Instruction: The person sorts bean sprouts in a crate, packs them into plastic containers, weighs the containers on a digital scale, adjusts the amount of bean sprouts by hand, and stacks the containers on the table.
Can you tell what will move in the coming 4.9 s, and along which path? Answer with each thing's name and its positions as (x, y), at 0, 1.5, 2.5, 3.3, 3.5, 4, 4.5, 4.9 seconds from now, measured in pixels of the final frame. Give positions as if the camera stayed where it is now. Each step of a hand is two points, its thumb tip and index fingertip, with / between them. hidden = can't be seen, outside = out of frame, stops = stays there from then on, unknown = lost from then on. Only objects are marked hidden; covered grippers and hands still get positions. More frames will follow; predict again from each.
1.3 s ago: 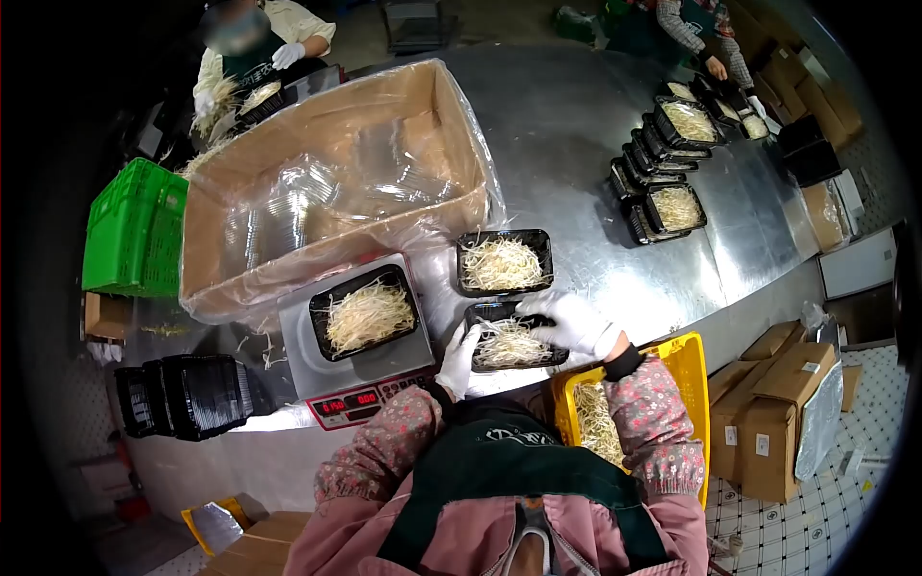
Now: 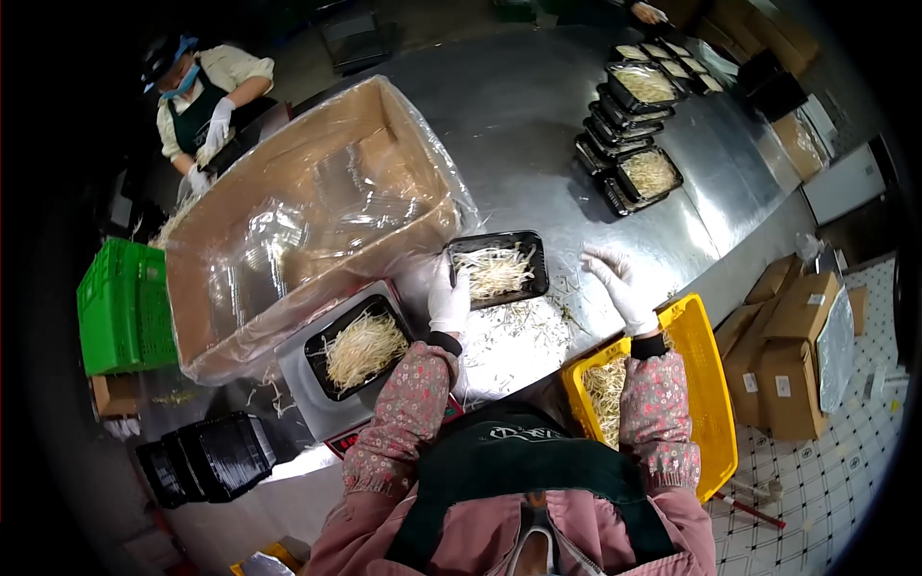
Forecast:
black tray partly filled with sprouts: (497, 269) (483, 247) stops
large clump of bean sprouts: (605, 396) (610, 352) (609, 345) (610, 345) (612, 343) (611, 348) (628, 346) (628, 346)
left hand: (463, 268)/(451, 251) (566, 338)/(560, 339) (577, 326)/(561, 341) (583, 337)/(550, 340) (581, 332)/(547, 338) (585, 329)/(572, 333) (619, 335)/(598, 326) (635, 328)/(611, 331)
right hand: (591, 265)/(585, 250) (636, 326)/(651, 317) (634, 311)/(645, 317) (638, 315)/(652, 305) (635, 301)/(651, 290) (628, 303)/(638, 292) (647, 311)/(651, 299) (649, 316)/(648, 318)

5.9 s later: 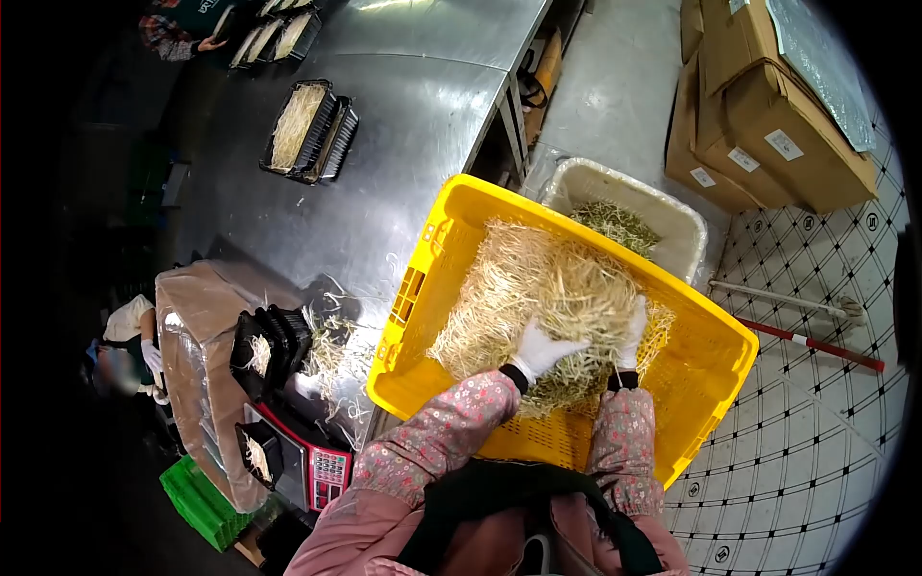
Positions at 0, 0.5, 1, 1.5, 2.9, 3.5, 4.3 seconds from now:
large clump of bean sprouts: (579, 317) (561, 329) (585, 337) (624, 342) (622, 359) (599, 369) (623, 360)
left hand: (584, 342)/(566, 303) (566, 309)/(523, 293) (548, 372)/(533, 328) (635, 403)/(627, 356) (629, 400)/(592, 355) (556, 354)/(534, 321) (611, 378)/(581, 351)
right hand: (640, 294)/(619, 287) (622, 299)/(603, 309) (621, 350)/(621, 333) (641, 347)/(637, 332) (658, 353)/(650, 340) (656, 357)/(674, 345) (640, 365)/(665, 350)

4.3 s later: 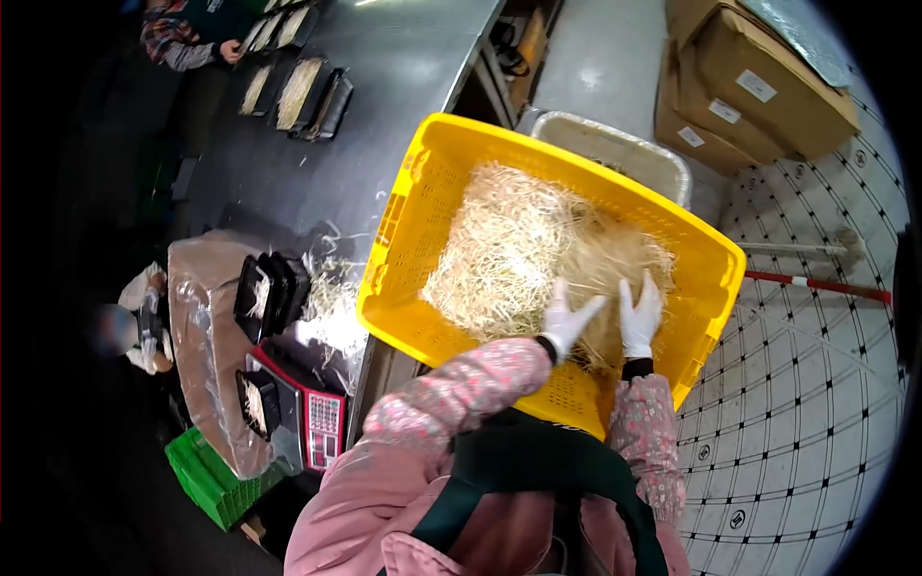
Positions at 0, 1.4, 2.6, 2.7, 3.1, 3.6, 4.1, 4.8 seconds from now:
large clump of bean sprouts: (605, 281) (550, 290) (567, 276) stops
left hand: (594, 299)/(564, 277) (451, 272)/(452, 243) (494, 312)/(495, 260) (491, 311)/(494, 272) (457, 331)/(499, 302) (499, 309)/(502, 242) (482, 306)/(499, 276) (437, 322)/(447, 300)
right hand: (623, 285)/(648, 272) (585, 281)/(592, 240) (533, 316)/(537, 268) (535, 311)/(537, 279) (532, 280)/(547, 254) (534, 311)/(542, 269) (593, 275)/(600, 270) (498, 307)/(517, 259)

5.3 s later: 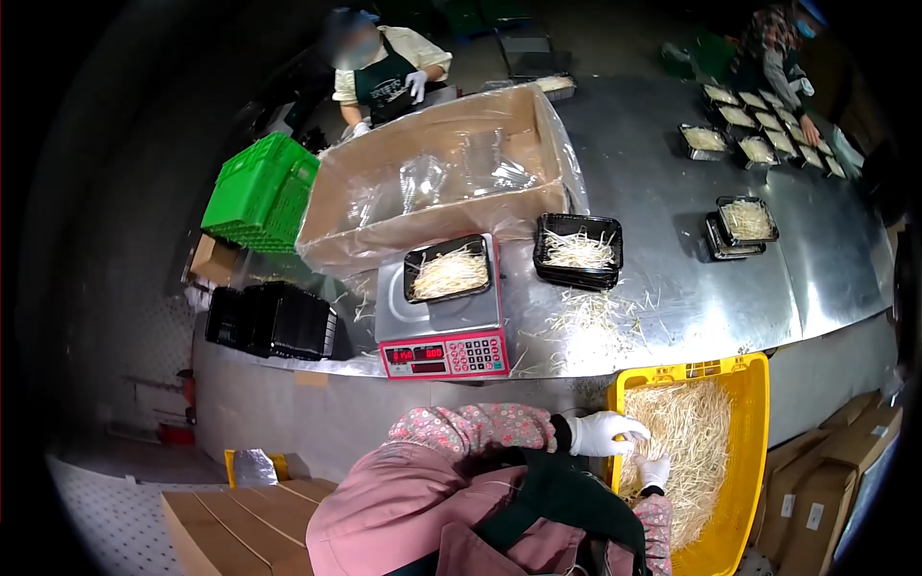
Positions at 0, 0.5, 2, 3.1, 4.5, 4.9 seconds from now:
left hand: (628, 448)/(646, 437) (521, 412)/(532, 396) (430, 273)/(425, 247) (451, 275)/(444, 245) (438, 275)/(433, 237) (387, 249)/(392, 227)
right hand: (633, 456)/(661, 447) (654, 456)/(676, 449) (435, 289)/(431, 250) (483, 249)/(492, 246) (540, 220)/(545, 217) (434, 259)/(433, 226)

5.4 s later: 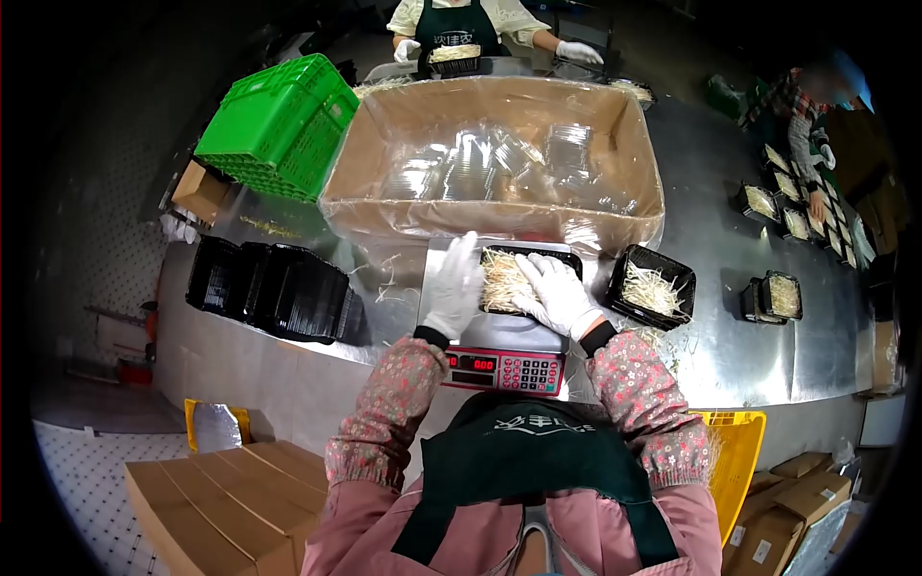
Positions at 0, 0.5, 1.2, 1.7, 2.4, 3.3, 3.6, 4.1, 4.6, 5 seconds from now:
clear plastic lid: hidden hidden hidden hidden hidden hidden hidden (606, 193) (521, 288) (530, 282)
left hand: (480, 269)/(472, 237) (511, 287)/(509, 259) (420, 309)/(418, 291) (441, 315)/(440, 310) (463, 262)/(462, 252) (541, 296)/(547, 264) (555, 311)/(553, 259) (524, 285)/(517, 256) (436, 232)/(466, 225) (478, 287)/(471, 265)
right hand: (518, 300)/(522, 258) (534, 288)/(527, 262) (669, 281)/(670, 264) (600, 306)/(597, 288) (625, 296)/(621, 284) (521, 279)/(553, 249) (549, 254)/(562, 227) (615, 172)/(618, 175) (592, 297)/(568, 280) (580, 275)/(576, 242)

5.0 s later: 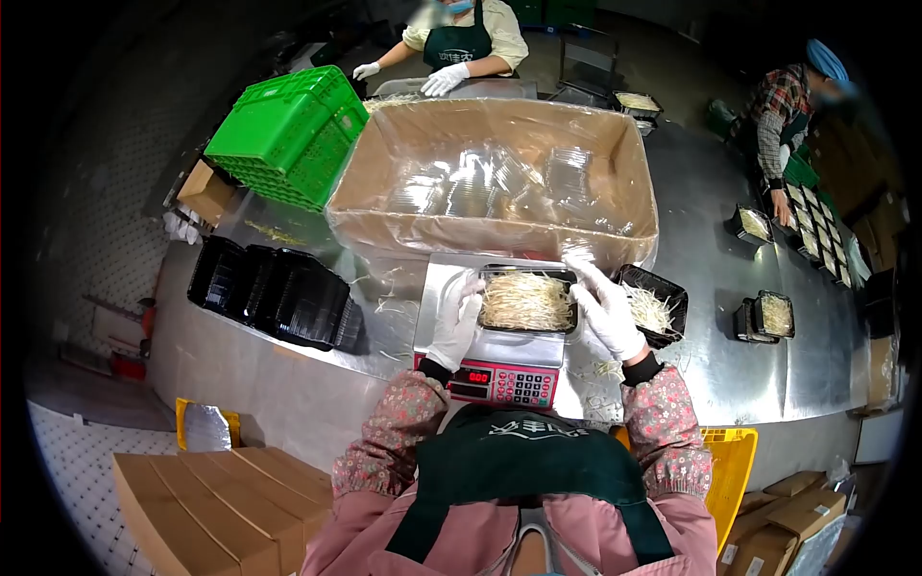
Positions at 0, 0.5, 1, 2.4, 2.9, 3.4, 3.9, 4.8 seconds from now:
clear plastic lid: (527, 297) (527, 297) (593, 283) (527, 297) (527, 300) (528, 304) (528, 306) (517, 292)
left hand: (476, 300)/(471, 280) (481, 275)/(479, 272) (498, 310)/(490, 275) (489, 277)/(489, 268) (485, 275)/(491, 272) (484, 284)/(490, 274) (480, 307)/(477, 305) (513, 323)/(524, 327)
right hand: (575, 290)/(573, 259) (566, 268)/(566, 262) (616, 254)/(606, 248) (575, 271)/(574, 261) (566, 273)/(563, 276) (567, 274)/(566, 277) (579, 297)/(578, 306) (481, 280)/(496, 247)

